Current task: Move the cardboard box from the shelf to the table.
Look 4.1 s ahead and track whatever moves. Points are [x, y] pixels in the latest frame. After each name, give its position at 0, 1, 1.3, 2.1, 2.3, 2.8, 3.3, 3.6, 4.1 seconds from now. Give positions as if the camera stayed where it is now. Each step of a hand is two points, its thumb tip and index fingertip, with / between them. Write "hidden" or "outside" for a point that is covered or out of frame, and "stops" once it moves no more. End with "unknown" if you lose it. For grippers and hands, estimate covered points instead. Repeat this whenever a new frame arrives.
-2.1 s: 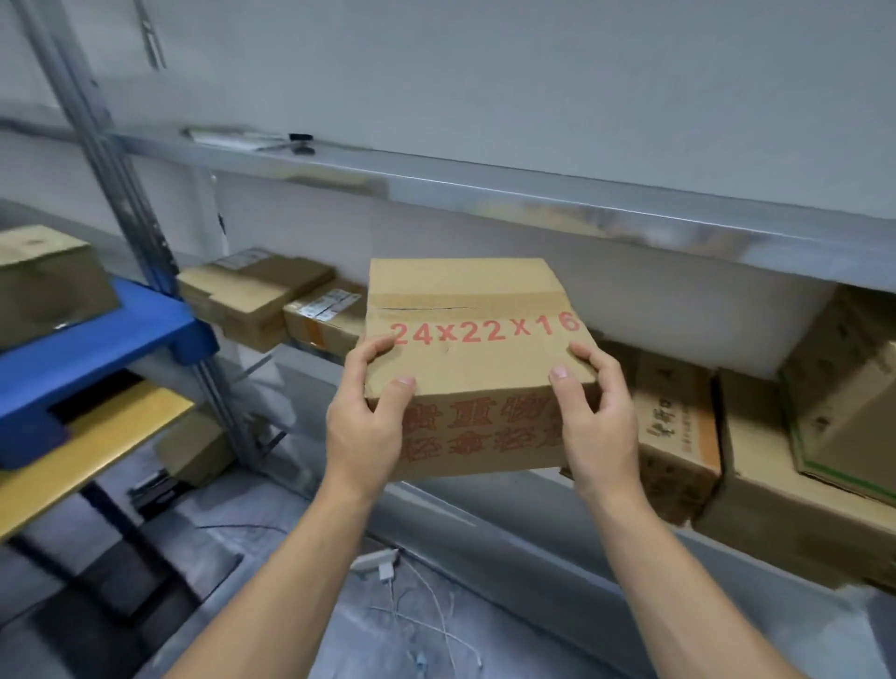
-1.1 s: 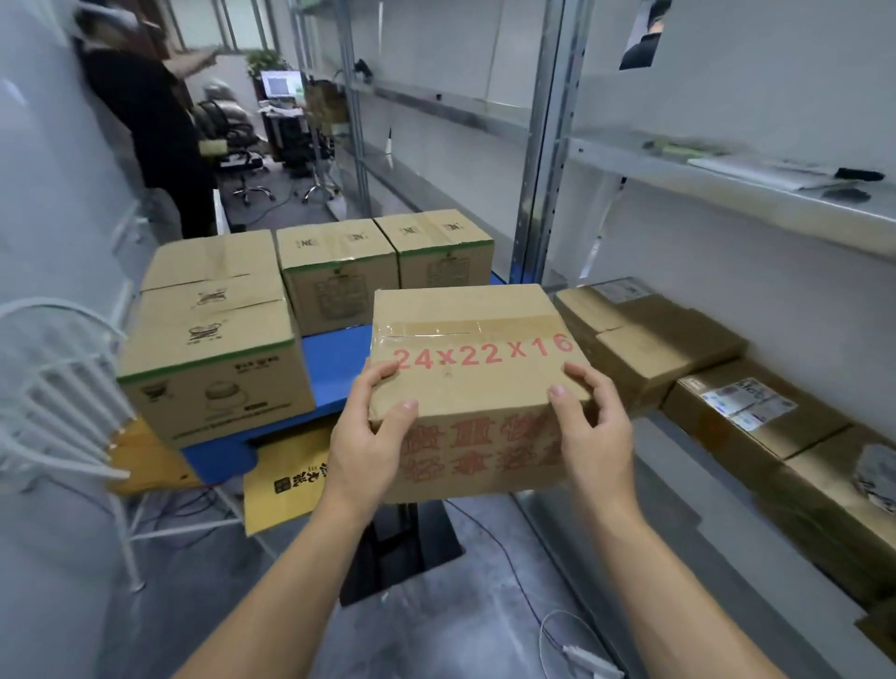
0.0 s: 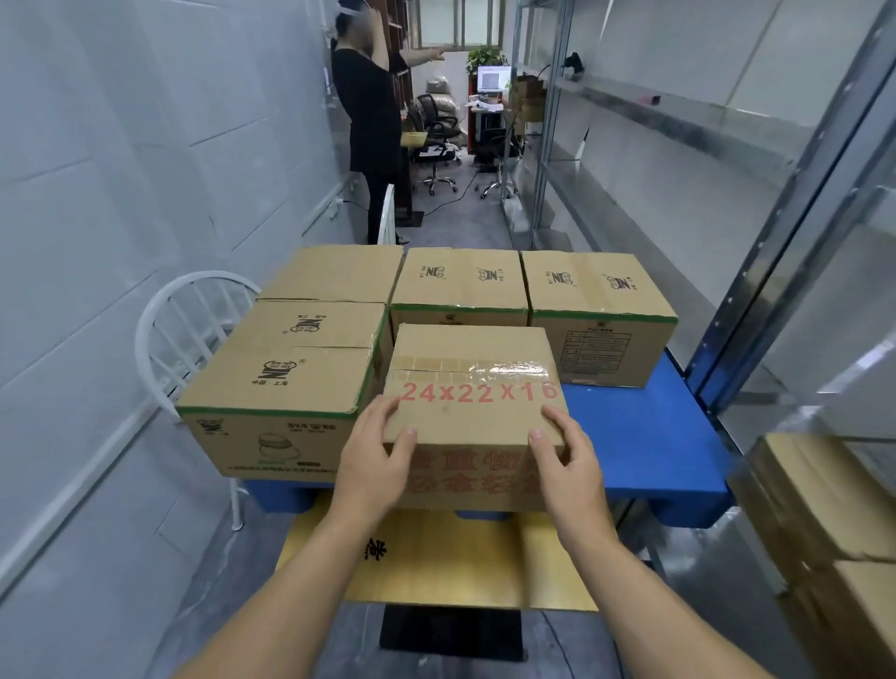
cardboard box with red 24x22x16 print: [473, 410] [462, 396] [464, 395] [454, 386] [451, 401] stops
left hand: [410, 424]/[397, 390] [365, 389]/[356, 365] [373, 393]/[365, 362] [448, 410]/[456, 371] [507, 475]/[526, 428] outside unknown
right hand: [535, 426]/[541, 405] [510, 405]/[518, 384] [510, 403]/[518, 384] [566, 455]/[583, 428] [624, 543]/[649, 512] outside unknown

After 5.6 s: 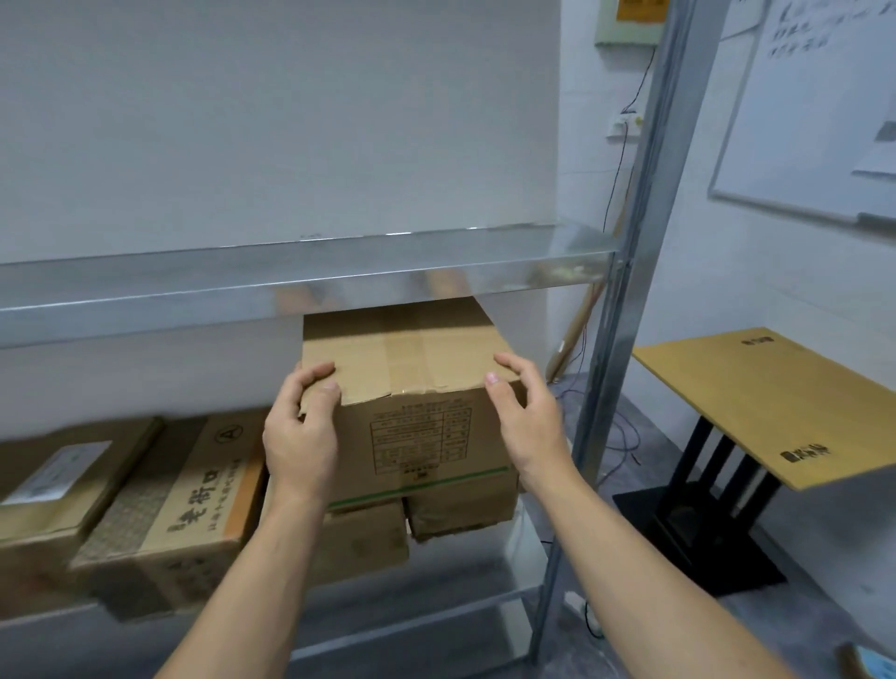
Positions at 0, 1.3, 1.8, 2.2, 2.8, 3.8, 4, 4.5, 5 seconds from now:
plain-topped cardboard box with green bottom stripe: [409, 396] outside outside outside outside outside outside outside outside
right hand: [490, 371]/[492, 351] outside outside outside outside outside outside outside outside

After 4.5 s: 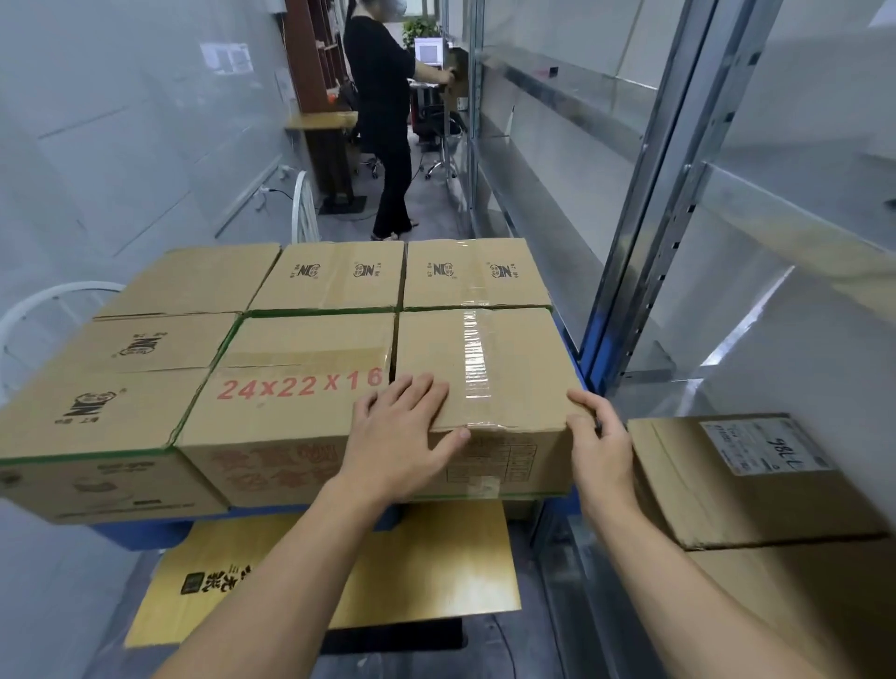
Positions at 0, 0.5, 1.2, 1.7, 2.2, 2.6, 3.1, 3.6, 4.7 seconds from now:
plain-topped cardboard box with green bottom stripe: [483, 396] [482, 395] [467, 360] stops
worn cardboard box with white corner label: [749, 480] [749, 480] [749, 480] [706, 476] [712, 474] [724, 453] [756, 418] [782, 464] [353, 343]
left hand: [465, 422]/[445, 374] [453, 416]/[437, 368] [681, 389]/[699, 347] [694, 439]/[692, 424] [682, 443]/[693, 416] [693, 417]/[713, 386] [681, 372]/[709, 335] [666, 428]/[695, 355] [234, 415]/[204, 312]
right hand: [574, 413]/[568, 389] [563, 396]/[571, 374] [732, 430]/[751, 413] [762, 470]/[812, 480] [741, 460]/[796, 478] [743, 463]/[806, 474] [720, 439]/[835, 449] [742, 515]/outside [321, 441]/[407, 338]

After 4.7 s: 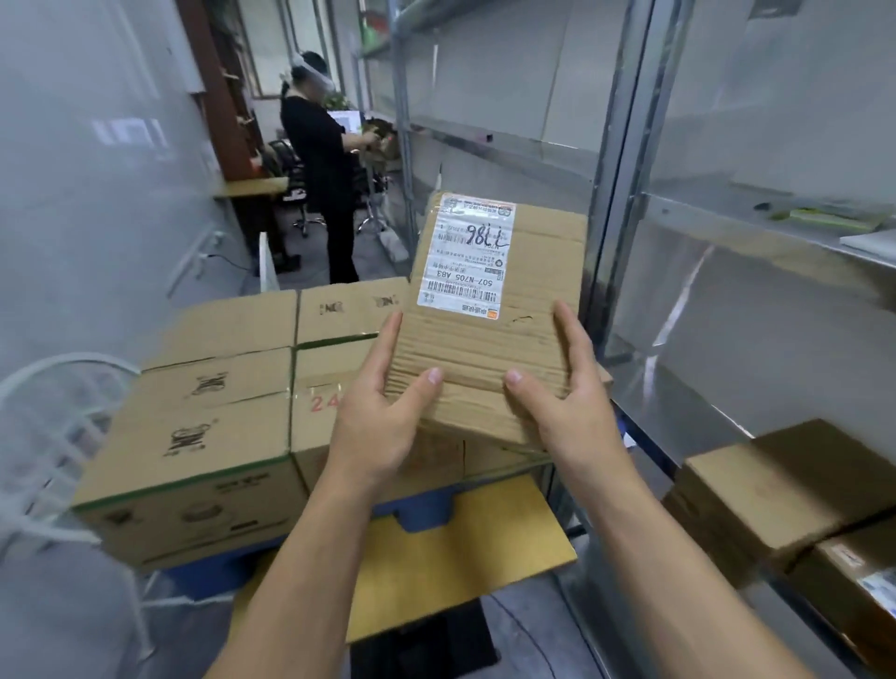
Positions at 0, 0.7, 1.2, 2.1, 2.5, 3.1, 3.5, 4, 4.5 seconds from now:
worn cardboard box with white corner label: [490, 319] [215, 268] [175, 280] [194, 307] [197, 307] [184, 309] stops
left hand: [441, 367]/[397, 306] [160, 287]/[123, 250] [115, 282]/[87, 263] [139, 291]/[117, 282] [135, 286]/[118, 280] [190, 248]/[175, 219] [361, 280]/[354, 251] [657, 420]/[651, 373] [713, 472]/[708, 427]
right hand: [508, 372]/[558, 295] [208, 280]/[252, 235] [185, 275]/[204, 246] [202, 291]/[219, 269] [203, 287]/[228, 270] [254, 263]/[273, 232] [418, 302]/[446, 268] [766, 498]/[805, 454] [821, 561]/[859, 530]

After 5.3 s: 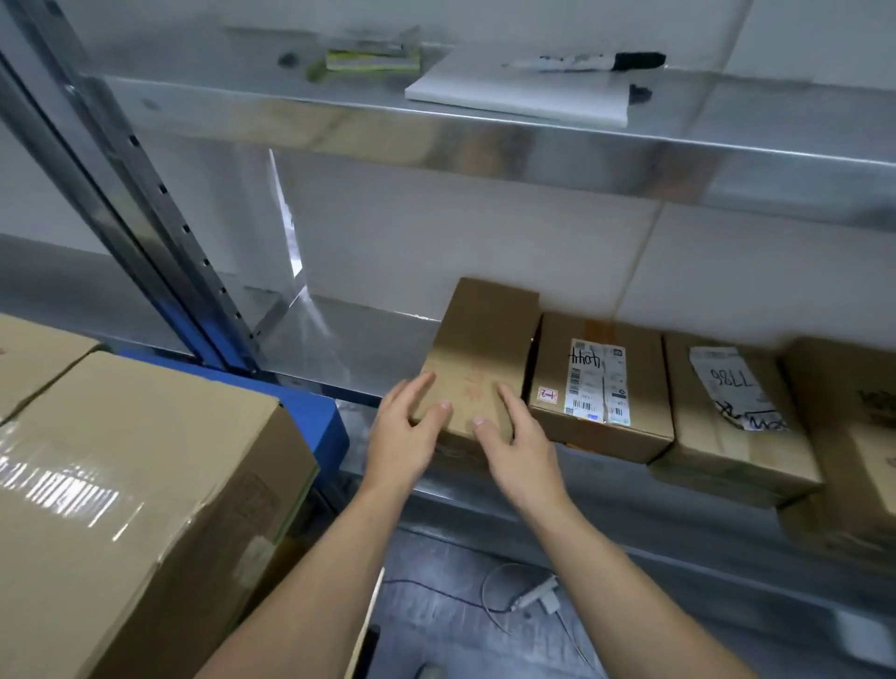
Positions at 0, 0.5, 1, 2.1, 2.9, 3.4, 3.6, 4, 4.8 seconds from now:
narrow cardboard box with faint red writing: [476, 367] [475, 363] [513, 399] hidden hidden hidden hidden hidden hidden
left hand: [446, 400]/[439, 367] [452, 414]/[433, 375] [490, 501]/[468, 454] unknown
right hand: [477, 418]/[497, 379] [472, 421]/[497, 374] [552, 515]/[558, 411] unknown

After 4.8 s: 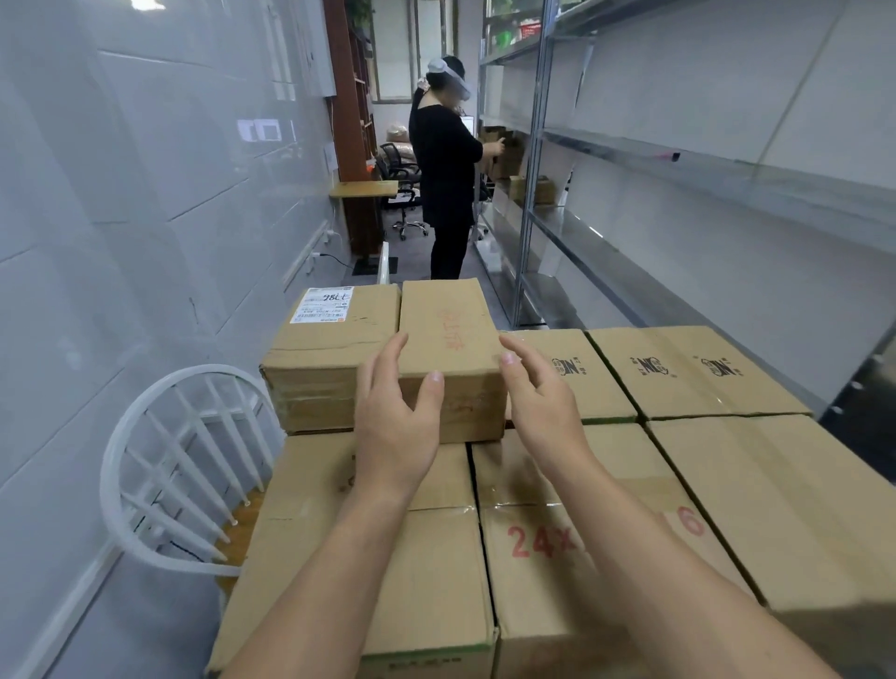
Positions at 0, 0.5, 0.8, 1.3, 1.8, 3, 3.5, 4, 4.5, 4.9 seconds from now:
left hand: [433, 370]/[404, 328] [541, 405]/[525, 353] [741, 473]/[726, 409] outside unknown
right hand: [507, 353]/[498, 334] [637, 397]/[635, 364] [888, 496]/[881, 448] outside unknown

